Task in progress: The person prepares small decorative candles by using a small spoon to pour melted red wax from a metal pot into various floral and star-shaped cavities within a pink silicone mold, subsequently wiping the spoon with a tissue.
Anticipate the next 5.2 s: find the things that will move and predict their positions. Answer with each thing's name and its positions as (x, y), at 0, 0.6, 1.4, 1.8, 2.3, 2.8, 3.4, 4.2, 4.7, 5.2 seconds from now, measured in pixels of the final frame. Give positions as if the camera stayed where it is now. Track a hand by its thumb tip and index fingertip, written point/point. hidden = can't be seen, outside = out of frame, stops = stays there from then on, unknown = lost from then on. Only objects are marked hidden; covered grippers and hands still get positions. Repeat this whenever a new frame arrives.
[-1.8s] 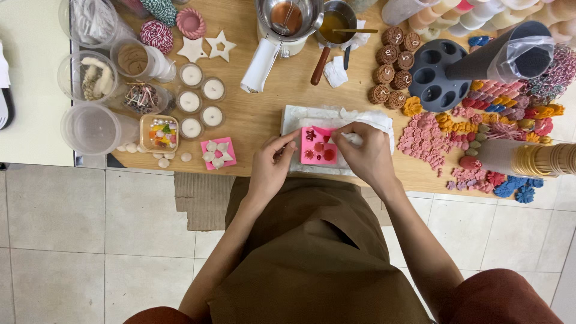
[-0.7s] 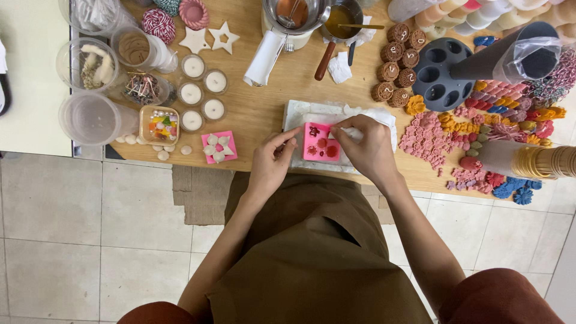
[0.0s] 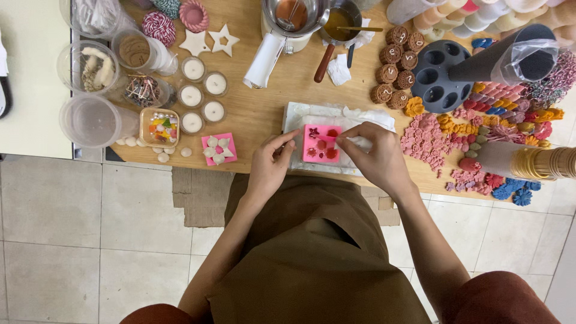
small pink spoon with white handle: (343, 138) (366, 60) (339, 27) (343, 28) (347, 21) (345, 28) (355, 92) (328, 121) stops
left hand: (293, 144)/(298, 130) (287, 145)/(290, 135) (286, 143)/(290, 133) (285, 142)/(289, 133) (285, 144)/(289, 134) (283, 144)/(288, 135) (286, 147)/(289, 137) stops
right hand: (341, 142)/(343, 138) (368, 64)/(364, 67) (338, 31)/(337, 27) (350, 37)/(344, 28) (345, 20)/(346, 25) (347, 26)/(348, 35) (357, 95)/(355, 90) (334, 126)/(324, 119) stops

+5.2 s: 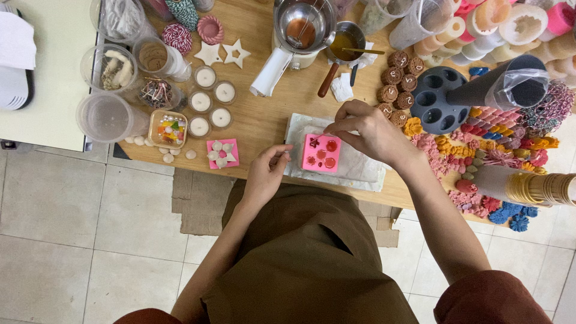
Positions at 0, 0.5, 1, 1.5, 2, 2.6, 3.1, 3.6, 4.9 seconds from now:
small pink spoon with white handle: (330, 132) (356, 117) (347, 19) (349, 24) (349, 13) (353, 24) (383, 62) (347, 147) (337, 160)
right hand: (335, 136)/(325, 129) (358, 120)/(352, 113) (353, 27)/(347, 17) (359, 35)/(350, 23) (350, 15)/(352, 10) (356, 22)/(365, 24) (383, 64)/(386, 58) (351, 151)/(351, 145) (337, 165)/(337, 161)

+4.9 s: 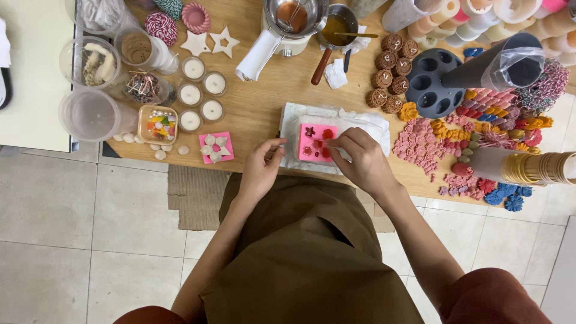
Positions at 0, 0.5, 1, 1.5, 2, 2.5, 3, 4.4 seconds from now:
small pink spoon with white handle: (332, 144) (362, 109) outside (342, 0) (358, 2) (340, 122) (322, 159) (342, 160)
right hand: (332, 149)/(332, 144) (363, 111)/(363, 108) outside outside outside (342, 120)/(342, 120) (321, 161)/(325, 159) (343, 161)/(348, 160)

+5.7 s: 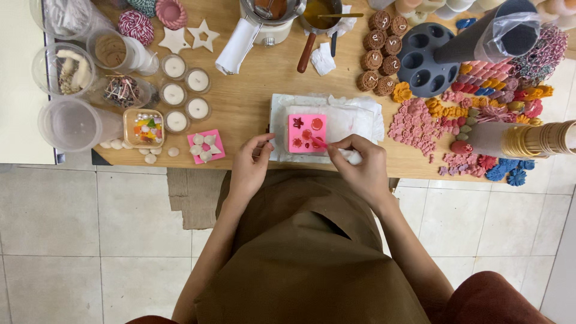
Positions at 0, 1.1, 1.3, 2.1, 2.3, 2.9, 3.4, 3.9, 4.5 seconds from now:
small pink spoon with white handle: (331, 148) outside outside outside outside (353, 121) (337, 162) (338, 156) (338, 140)
right hand: (332, 149)/(336, 149) outside outside outside outside (355, 126)/(356, 121) (337, 163)/(339, 159) (340, 157)/(339, 153) (339, 138)/(342, 138)

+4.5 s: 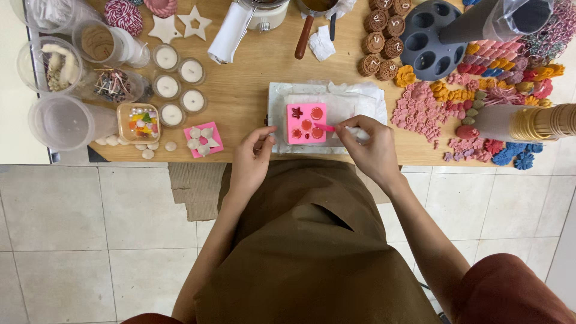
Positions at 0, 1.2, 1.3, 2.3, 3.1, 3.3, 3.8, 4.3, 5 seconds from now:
small pink spoon with white handle: (338, 130) (331, 136) (329, 139) outside (306, 5) (308, 4) (342, 28) (337, 145) (334, 144)
right hand: (340, 128)/(342, 128) (330, 135)/(332, 136) (328, 139)/(331, 139) outside (313, 14)/(306, 0) (318, 12)/outside (343, 33)/(341, 23) (342, 151)/(338, 143) (338, 149)/(334, 142)

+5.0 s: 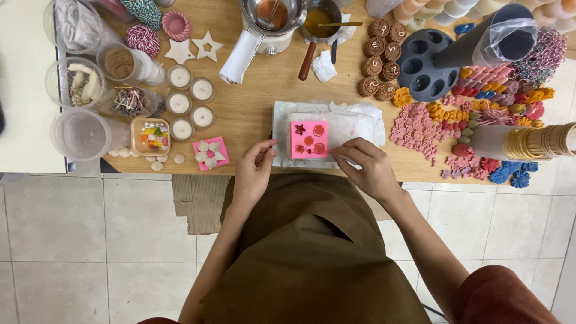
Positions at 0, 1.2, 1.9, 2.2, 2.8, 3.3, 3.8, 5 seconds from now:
small pink spoon with white handle: (333, 153) (334, 143) (332, 138) (339, 117) (305, 36) (310, 40) (337, 72) (325, 159)
right hand: (337, 158)/(333, 150) (338, 150)/(334, 142) (338, 143)/(335, 136) (342, 122)/(340, 113) (309, 31)/(308, 35) (311, 37)/(314, 42) (336, 73)/(338, 75) (326, 164)/(331, 159)

